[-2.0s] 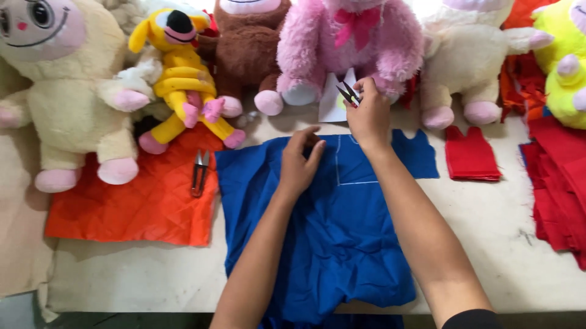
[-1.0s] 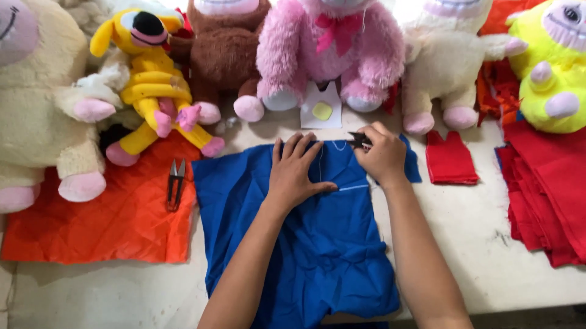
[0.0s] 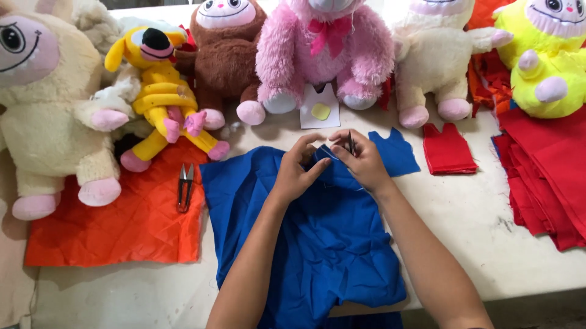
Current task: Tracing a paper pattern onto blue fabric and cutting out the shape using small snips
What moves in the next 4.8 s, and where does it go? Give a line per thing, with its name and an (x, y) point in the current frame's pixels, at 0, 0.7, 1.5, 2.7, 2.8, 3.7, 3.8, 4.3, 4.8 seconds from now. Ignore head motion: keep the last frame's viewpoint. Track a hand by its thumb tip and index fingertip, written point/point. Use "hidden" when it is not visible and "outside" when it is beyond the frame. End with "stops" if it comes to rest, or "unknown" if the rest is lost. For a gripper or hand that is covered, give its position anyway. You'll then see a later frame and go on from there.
red-handled thread snips: (352, 144) (341, 146) (338, 154) (335, 156) (335, 156) (330, 153) stops
right hand: (332, 145)/(331, 137) (345, 143)/(334, 151) (343, 146)/(340, 162) (336, 149)/(347, 174) (336, 149)/(348, 173) (331, 147)/(333, 165) (330, 147)/(332, 165) (330, 147)/(332, 165) (327, 141)/(327, 165)

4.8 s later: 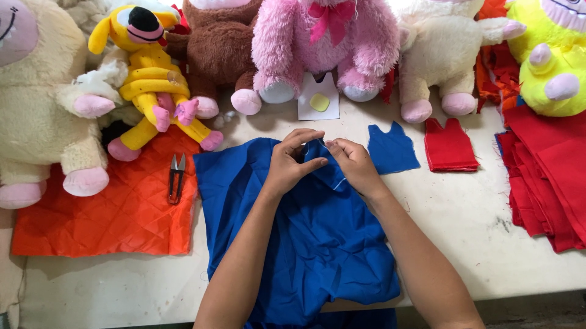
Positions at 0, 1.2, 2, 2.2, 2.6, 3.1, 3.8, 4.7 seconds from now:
red-handled thread snips: (327, 146) (325, 144) (324, 144) (324, 144) (322, 144) (321, 144) (323, 145) (341, 139)
left hand: (326, 161)/(322, 131) (327, 162)/(319, 126) (328, 164)/(324, 127) (328, 164)/(323, 127) (318, 148)/(322, 122) (317, 152)/(317, 119) (317, 151)/(315, 118) (322, 154)/(319, 122)
right hand: (325, 135)/(324, 160) (328, 139)/(325, 160) (327, 139)/(325, 158) (327, 140)/(325, 158) (327, 141)/(325, 159) (323, 144)/(324, 155) (325, 142)/(325, 157) (333, 139)/(331, 141)

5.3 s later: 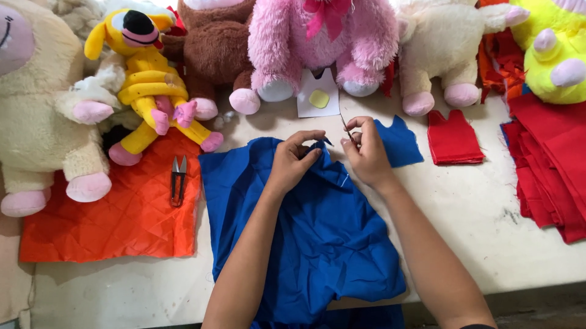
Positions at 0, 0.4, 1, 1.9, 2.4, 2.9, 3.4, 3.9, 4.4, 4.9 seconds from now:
red-handled thread snips: (349, 132) (336, 146) (328, 144) (342, 129) (337, 139) (352, 127) (361, 136) (362, 132) (373, 128) (370, 128)
tiny blue fabric scrap: hidden hidden hidden hidden hidden (348, 77) (341, 109) stops
left hand: (319, 149)/(323, 132) (315, 147)/(311, 121) (321, 152)/(318, 123) (320, 150)/(317, 123) (319, 141)/(323, 130) (308, 135)/(316, 124) (319, 144)/(321, 136) (305, 139)/(296, 135) (290, 133)/(297, 120) (335, 158)/(332, 149)
right hand: (346, 138)/(349, 126) (345, 146)/(338, 155) (332, 137)/(328, 157) (336, 132)/(334, 139) (340, 146)/(341, 136) (329, 129)/(341, 108) (344, 147)/(347, 145) (340, 142)/(346, 131) (352, 132)/(355, 126) (348, 137)/(355, 137)

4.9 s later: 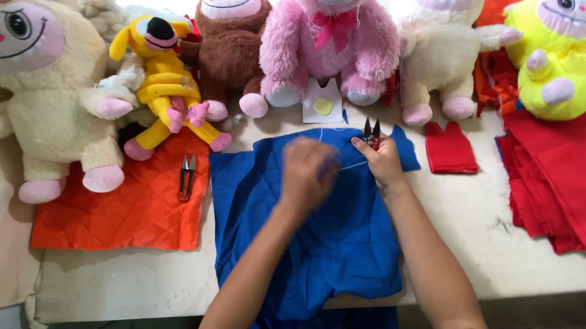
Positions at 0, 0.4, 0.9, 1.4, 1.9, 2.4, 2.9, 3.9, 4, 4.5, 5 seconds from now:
large blue fabric with chalk outline: (307, 221) (296, 219) (271, 103) (264, 163) (247, 156) stops
red-handled thread snips: (372, 135) (379, 134) (403, 104) (376, 148) (357, 129) (325, 152) stops
left hand: (338, 162)/(336, 153) (347, 232)/(354, 226) (217, 72)/(238, 89) (354, 254)/(340, 272) (294, 140)/(290, 136) (303, 137)/(297, 134) (316, 138)/(305, 135) (319, 142)/(313, 139) (321, 142)/(312, 138) (318, 141)/(311, 137) (314, 143)/(305, 135)
right hand: (350, 143)/(357, 144) (359, 136)/(366, 137) (379, 99)/(379, 113) (362, 147)/(362, 158) (342, 127)/(339, 132) (332, 151)/(316, 162) (331, 150)/(320, 161) (333, 148)/(319, 164) (333, 147)/(320, 164) (334, 147)/(323, 165) (332, 149)/(321, 169)

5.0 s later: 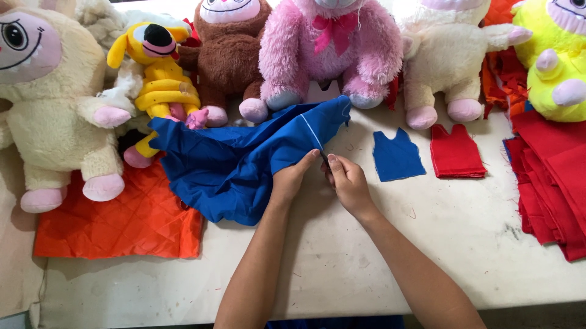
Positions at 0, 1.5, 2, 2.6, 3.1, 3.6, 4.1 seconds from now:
red-handled thread snips: (326, 161) (336, 165) (336, 163) (336, 163) (338, 162) stops
left hand: (314, 149)/(305, 140) (326, 155)/(321, 149) (328, 159)/(323, 154) (329, 159)/(324, 157) (335, 163)/(328, 160) (337, 166)/(330, 164) (340, 168)/(333, 168)
right hand: (332, 155)/(322, 175) (339, 149)/(330, 163) (341, 148)/(343, 147) (341, 150)/(346, 146) (343, 146)/(347, 142) (342, 144)/(349, 140) (342, 143)/(350, 137)

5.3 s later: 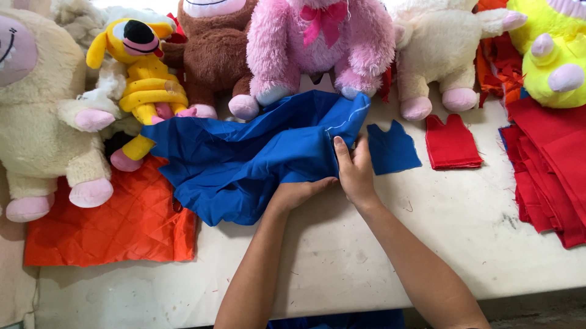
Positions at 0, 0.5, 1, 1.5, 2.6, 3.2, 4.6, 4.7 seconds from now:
large blue fabric with chalk outline: (252, 160) (252, 160) (251, 160) (264, 163) (297, 174) (281, 179) (276, 171) (277, 173)
red-handled thread snips: (334, 154) (334, 154) (337, 152) (364, 131) (392, 106) (359, 116) (306, 137) (304, 137)
left hand: (339, 171)/(328, 175) (340, 169)/(329, 173) (335, 162)/(325, 165) (343, 196)/(357, 189) (269, 135)/(297, 117) (273, 114)/(280, 92) (294, 135)/(263, 59) (294, 133)/(261, 58)
right hand: (338, 138)/(344, 131) (336, 136)/(344, 132) (344, 139)/(339, 138) (362, 94)/(372, 117) (366, 109)/(355, 113) (362, 126)/(351, 126) (312, 139)/(314, 156) (313, 137)/(314, 156)

